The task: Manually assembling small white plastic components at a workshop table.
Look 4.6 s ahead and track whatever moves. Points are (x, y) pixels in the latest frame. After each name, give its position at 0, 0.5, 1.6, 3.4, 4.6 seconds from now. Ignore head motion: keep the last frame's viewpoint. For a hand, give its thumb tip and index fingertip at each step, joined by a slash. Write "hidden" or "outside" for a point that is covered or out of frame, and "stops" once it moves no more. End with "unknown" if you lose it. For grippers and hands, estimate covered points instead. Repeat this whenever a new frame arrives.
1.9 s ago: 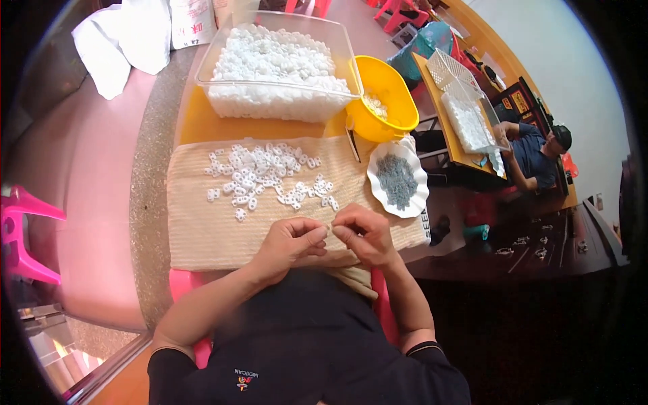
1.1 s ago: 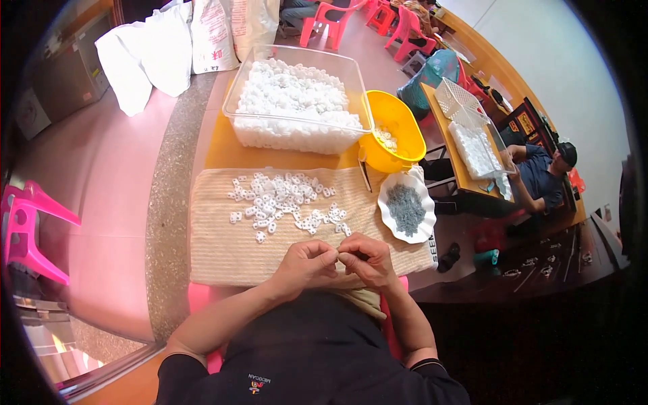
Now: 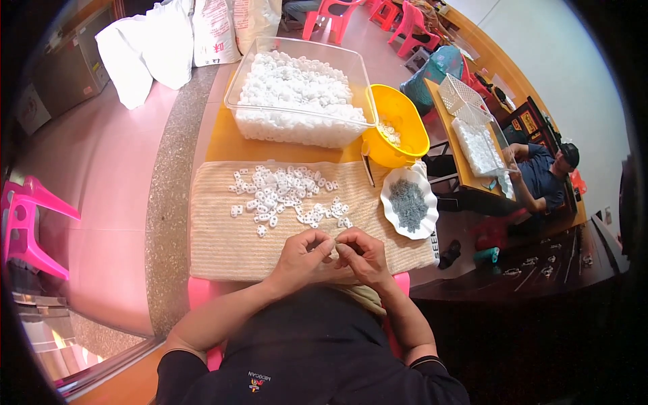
small white plastic insert: (334, 253) hidden hidden (329, 241) (330, 242)
right hand: (339, 246)/(337, 244) (384, 213)/(386, 211) (341, 241)/(337, 240) (337, 240)/(333, 241) (336, 242)/(335, 246)

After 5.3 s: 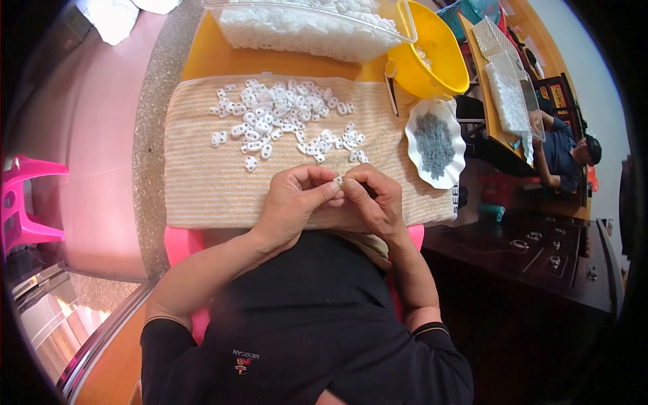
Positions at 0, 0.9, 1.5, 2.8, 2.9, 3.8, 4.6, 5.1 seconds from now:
small white plastic insert: (338, 182) (335, 175) (334, 172) stops
white two-hole plastic shell: (341, 107) (343, 109) (343, 112) (340, 163) (341, 163) (346, 160) (339, 166) (337, 167)
left hand: (335, 184)/(336, 177) (331, 176)/(331, 171) (329, 173)/(330, 168) (324, 167)/(327, 161) (324, 167)/(326, 160) (325, 168)/(327, 161) (328, 168)/(330, 165) (328, 170)/(331, 165)
right hand: (348, 183)/(348, 187) (352, 111)/(351, 101) (348, 124)/(350, 114) (343, 172)/(335, 151) (343, 172)/(335, 152) (348, 170)/(342, 149) (342, 176)/(335, 155) (341, 176)/(333, 158)

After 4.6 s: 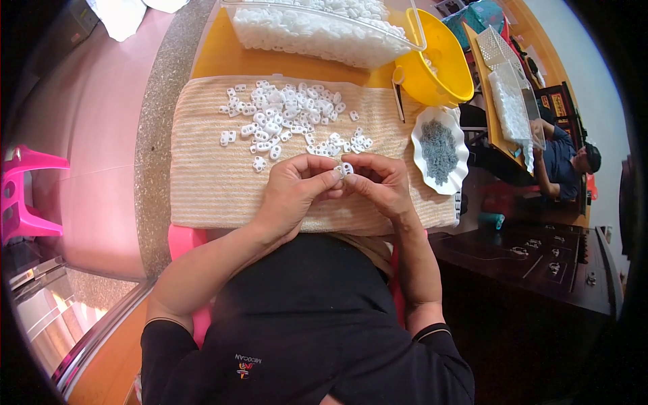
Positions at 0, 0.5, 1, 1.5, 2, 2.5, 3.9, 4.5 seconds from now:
white two-hole plastic shell: (347, 169) (346, 170) (347, 172) (350, 178) (349, 185) (374, 151) hidden hidden
small white plastic insert: (354, 115) (354, 115) (354, 115) (354, 115) (354, 115) (354, 115) (354, 119) (344, 175)
left hand: (337, 171)/(338, 169) (337, 173)/(339, 168) (336, 174)/(338, 169) (341, 178)/(335, 180) (345, 185)/(339, 186) (336, 169)/(337, 171) (344, 178)/(345, 179) (338, 172)/(340, 173)
right hand: (349, 179)/(343, 159) (349, 180)/(340, 162) (348, 180)/(341, 164) (352, 189)/(343, 168) (349, 196)/(343, 175) (376, 159)/(376, 142) (360, 123)/(361, 118) (347, 180)/(346, 174)

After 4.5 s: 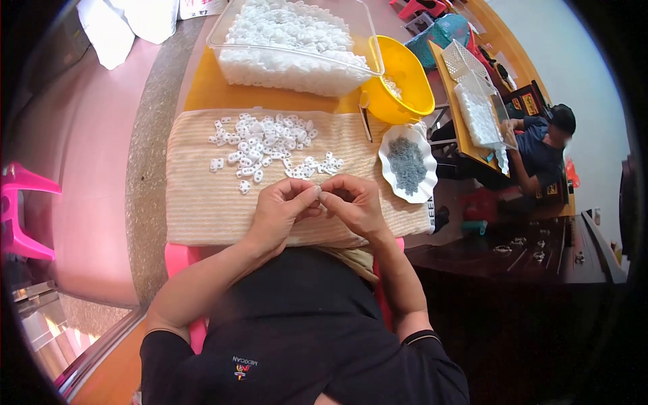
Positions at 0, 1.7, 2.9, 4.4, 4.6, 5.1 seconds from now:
small white plastic insert: (318, 190) (323, 200) (334, 213) (327, 203) stops
left hand: (313, 189)/(316, 190) (317, 197)/(317, 195) (327, 204)/(331, 204) (322, 199)/(327, 199) stops
right hand: (322, 196)/(321, 191) (402, 168)/(404, 167) (335, 203)/(336, 206) (334, 198)/(331, 197) stops

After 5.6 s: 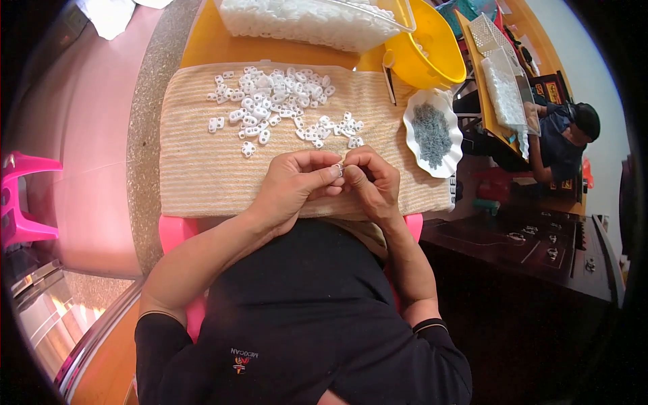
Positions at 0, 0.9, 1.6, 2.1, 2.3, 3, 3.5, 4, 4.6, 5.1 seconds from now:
right hand: (348, 168)/(345, 168) (346, 167)/(345, 167) (345, 167)/(344, 168) (341, 167)/(341, 169) (341, 168)/(342, 172) (342, 164)/(343, 170) (344, 165)/(342, 169) (348, 103)/(346, 94) (335, 100)/(334, 94) (344, 108)/(338, 96)

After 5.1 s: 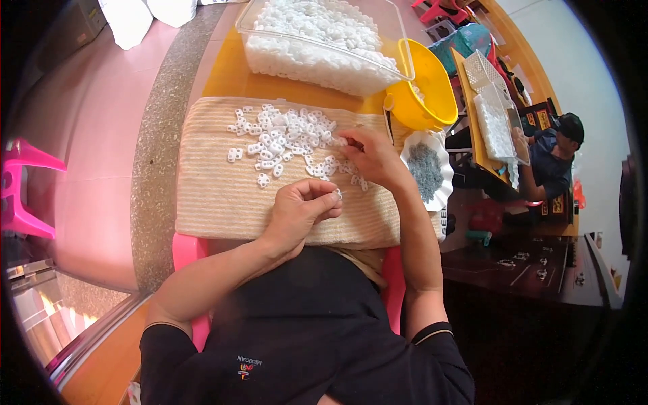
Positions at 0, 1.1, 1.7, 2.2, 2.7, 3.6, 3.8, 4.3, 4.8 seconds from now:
white two-hole plastic shell: (341, 142) (350, 184) (346, 186) (345, 187) (346, 187) (342, 192) stops
right hand: (348, 146)/(343, 135) (350, 191)/(345, 176) (350, 189)/(343, 178) (347, 193)/(340, 178) (349, 194)/(341, 179) (344, 199)/(338, 184) stops

